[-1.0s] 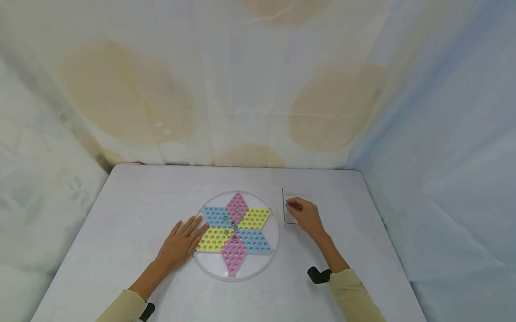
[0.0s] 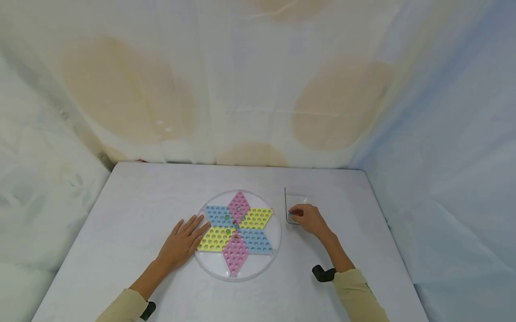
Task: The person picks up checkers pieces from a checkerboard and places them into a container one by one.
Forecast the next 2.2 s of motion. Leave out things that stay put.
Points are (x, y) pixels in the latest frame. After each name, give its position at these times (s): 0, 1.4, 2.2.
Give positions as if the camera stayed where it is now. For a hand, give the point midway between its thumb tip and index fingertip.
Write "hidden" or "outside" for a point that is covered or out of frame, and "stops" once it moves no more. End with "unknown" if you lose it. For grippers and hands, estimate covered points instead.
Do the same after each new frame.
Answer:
right hand: (294, 216) (294, 216) (276, 208)

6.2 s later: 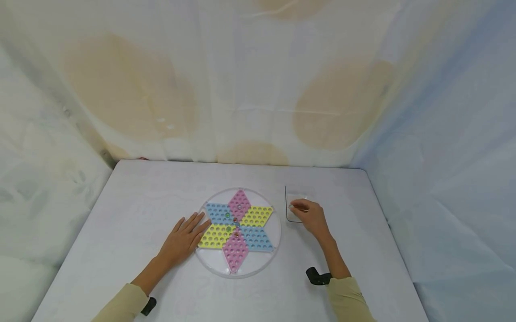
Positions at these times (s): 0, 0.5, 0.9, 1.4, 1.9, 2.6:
right hand: (294, 207) (294, 213) (294, 214) (293, 215) (294, 215) (280, 204)

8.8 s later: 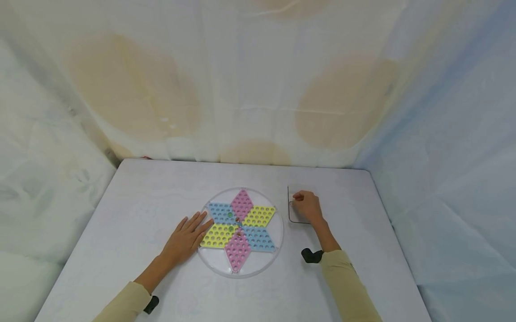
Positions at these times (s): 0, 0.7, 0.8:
right hand: (298, 200) (280, 194) (275, 197)

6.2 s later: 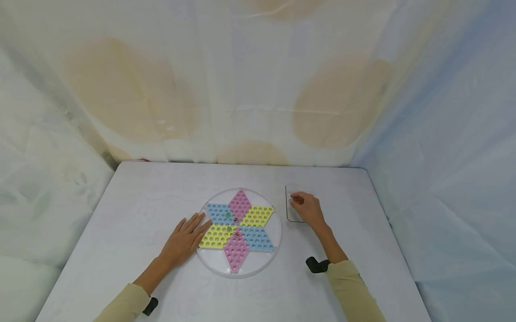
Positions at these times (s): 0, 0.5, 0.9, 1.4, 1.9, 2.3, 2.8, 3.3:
pale blue glass marble: (290, 199) (291, 202) (290, 205) (289, 208) (289, 209) stops

